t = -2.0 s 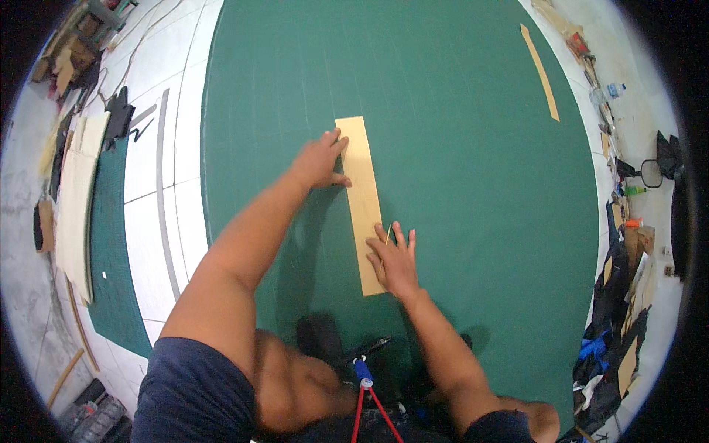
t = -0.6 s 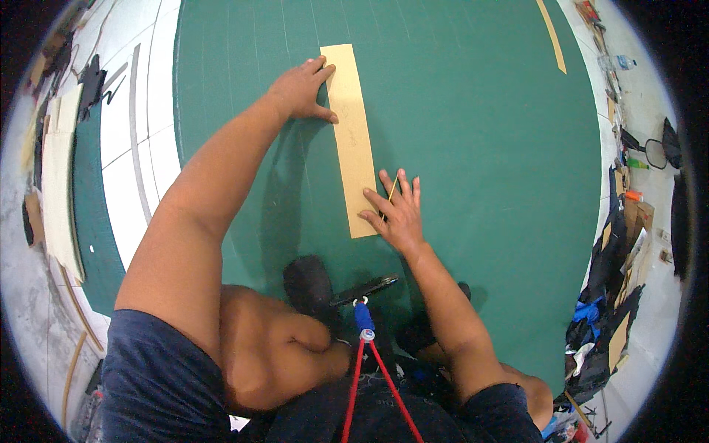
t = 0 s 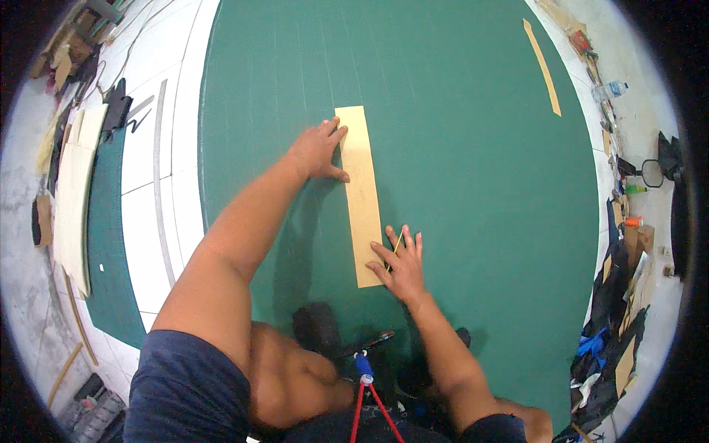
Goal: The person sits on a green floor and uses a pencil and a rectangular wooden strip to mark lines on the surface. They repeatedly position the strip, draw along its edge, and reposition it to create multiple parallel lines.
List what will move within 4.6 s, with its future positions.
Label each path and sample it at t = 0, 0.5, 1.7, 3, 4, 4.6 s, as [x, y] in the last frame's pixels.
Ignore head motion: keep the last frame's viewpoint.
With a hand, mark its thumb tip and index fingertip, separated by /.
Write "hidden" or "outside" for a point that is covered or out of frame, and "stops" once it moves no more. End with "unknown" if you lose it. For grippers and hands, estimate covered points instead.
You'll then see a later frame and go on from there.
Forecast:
thin yellow pencil: [397, 246] hidden [396, 246] [408, 194] [367, 110] [371, 168]
left hand: [343, 181]/[343, 126] [345, 182]/[344, 126] [342, 178]/[344, 124] [356, 191]/[355, 126] stops

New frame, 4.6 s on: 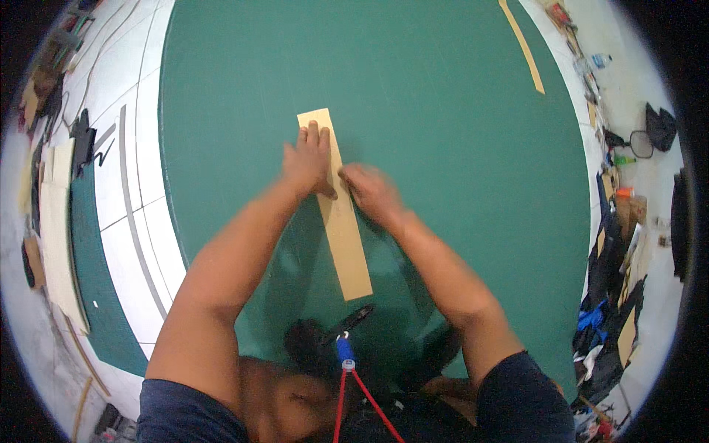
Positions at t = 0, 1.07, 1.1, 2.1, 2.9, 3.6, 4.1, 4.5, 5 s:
wide rectangular tan template strip: [335, 205] [332, 205] [331, 205] [333, 202] [334, 202] [335, 202] [347, 179] [364, 206] [367, 196]
thin yellow pencil: [343, 174] [358, 252] [359, 251] [370, 241] [371, 289] [397, 228] [403, 243] [382, 247] [395, 235]
left hand: [330, 198]/[322, 127] [339, 266]/[343, 201] [342, 276]/[344, 210] [346, 273]/[350, 206] unknown
right hand: [348, 185]/[341, 174] [358, 273]/[354, 260] [357, 273]/[354, 260] [369, 246]/[367, 237] [377, 296]/[369, 286] [396, 232]/[393, 223] [388, 260]/[389, 253] [372, 265]/[375, 258] [382, 257]/[384, 249]

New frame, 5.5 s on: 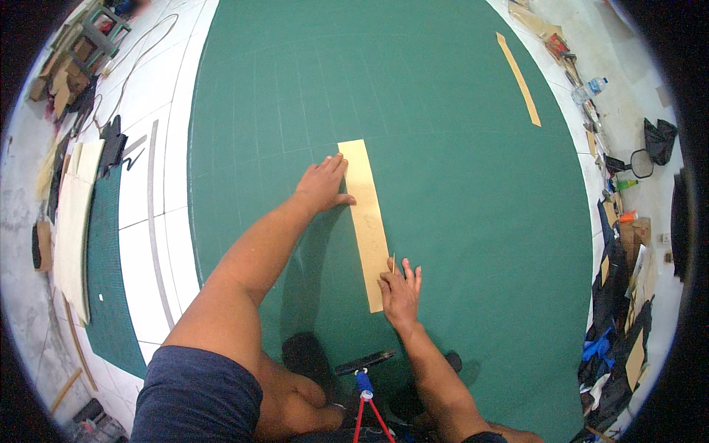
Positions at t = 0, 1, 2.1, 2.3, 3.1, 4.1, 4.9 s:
thin yellow pencil: [393, 265] [399, 270] [393, 278] [393, 277] [386, 156] [382, 212] [388, 267]
left hand: [352, 203]/[343, 160] [355, 207]/[342, 156] [350, 218]/[349, 161] [358, 219]/[351, 163] [356, 229]/[355, 166] [356, 228]/[354, 166] [353, 221]/[352, 158]
right hand: [381, 282]/[384, 276] [383, 287]/[387, 275] [382, 298]/[386, 284] [381, 299]/[385, 285] [385, 153]/[385, 152] [382, 215]/[380, 206] [391, 275]/[386, 266]

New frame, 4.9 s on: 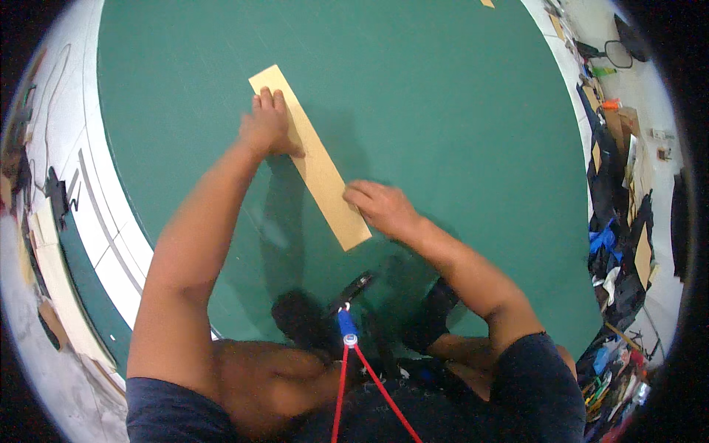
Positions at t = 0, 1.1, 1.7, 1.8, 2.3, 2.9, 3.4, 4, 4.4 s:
wide rectangular tan template strip: [310, 158] [310, 158] [309, 158] [313, 155] [309, 117] [313, 117] [307, 118] [341, 133] [336, 144]
thin yellow pencil: [350, 194] [363, 220] [343, 116] [344, 118] [347, 127] [414, 101] [385, 143] [380, 187] [382, 201]
left hand: [297, 155]/[275, 89] [295, 157]/[274, 89] [299, 158]/[275, 91] [301, 157]/[274, 94] [329, 169]/[320, 168] [300, 146]/[305, 128] [245, 170]/[243, 158] [259, 168]/[250, 144] [312, 135]/[286, 90]
right hand: [356, 203]/[347, 194] [367, 228]/[361, 220] [343, 125]/[340, 115] [353, 164]/[352, 157] [336, 158]/[344, 146] [429, 132]/[426, 123] [389, 170]/[391, 164] [379, 211]/[372, 199] [381, 223]/[374, 212]

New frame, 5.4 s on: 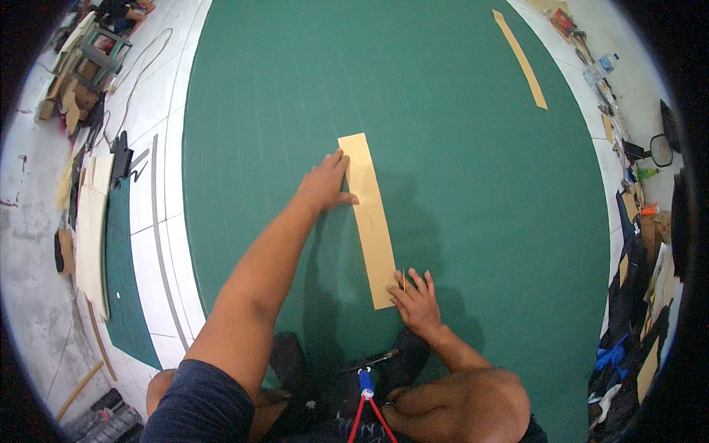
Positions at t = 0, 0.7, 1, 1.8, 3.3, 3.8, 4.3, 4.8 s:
thin yellow pencil: [403, 280] [404, 280] [408, 278] [405, 282] [372, 133] [375, 171] [381, 201] [386, 256]
left hand: [353, 202]/[346, 157] [353, 201]/[345, 154] [356, 203]/[347, 152] [352, 207]/[346, 151] [363, 222]/[361, 157] [363, 220]/[358, 155] stops
right hand: [394, 300]/[390, 288] [395, 299]/[391, 287] [397, 299]/[392, 284] [394, 302]/[390, 288] [371, 134]/[371, 131] [380, 181]/[374, 174] [385, 215]/[379, 205] [390, 273]/[382, 259]

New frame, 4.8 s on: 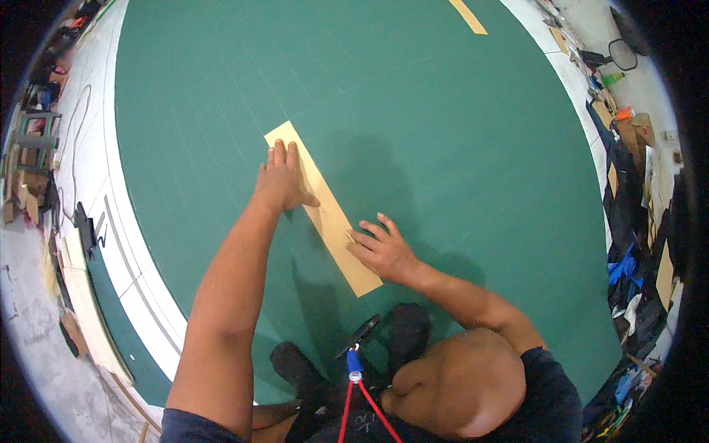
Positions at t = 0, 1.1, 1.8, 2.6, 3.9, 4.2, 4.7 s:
wide rectangular tan template strip: [323, 209] [325, 206] [327, 209] [324, 206] [364, 208] [352, 199] [350, 195]
thin yellow pencil: [352, 238] [362, 215] [387, 287] [375, 261] [385, 237] [384, 222] [386, 218]
left hand: [313, 206]/[289, 142] [364, 281]/[343, 225] [362, 276]/[343, 229] [363, 279]/[342, 224] [362, 208]/[344, 206] [330, 180]/[310, 143] [324, 176]/[302, 135]
right hand: [363, 254]/[349, 243] [360, 220]/[356, 211] [392, 289]/[383, 284] [377, 266]/[373, 258] [375, 263]/[373, 243] [384, 246]/[374, 231] [385, 241]/[374, 229]

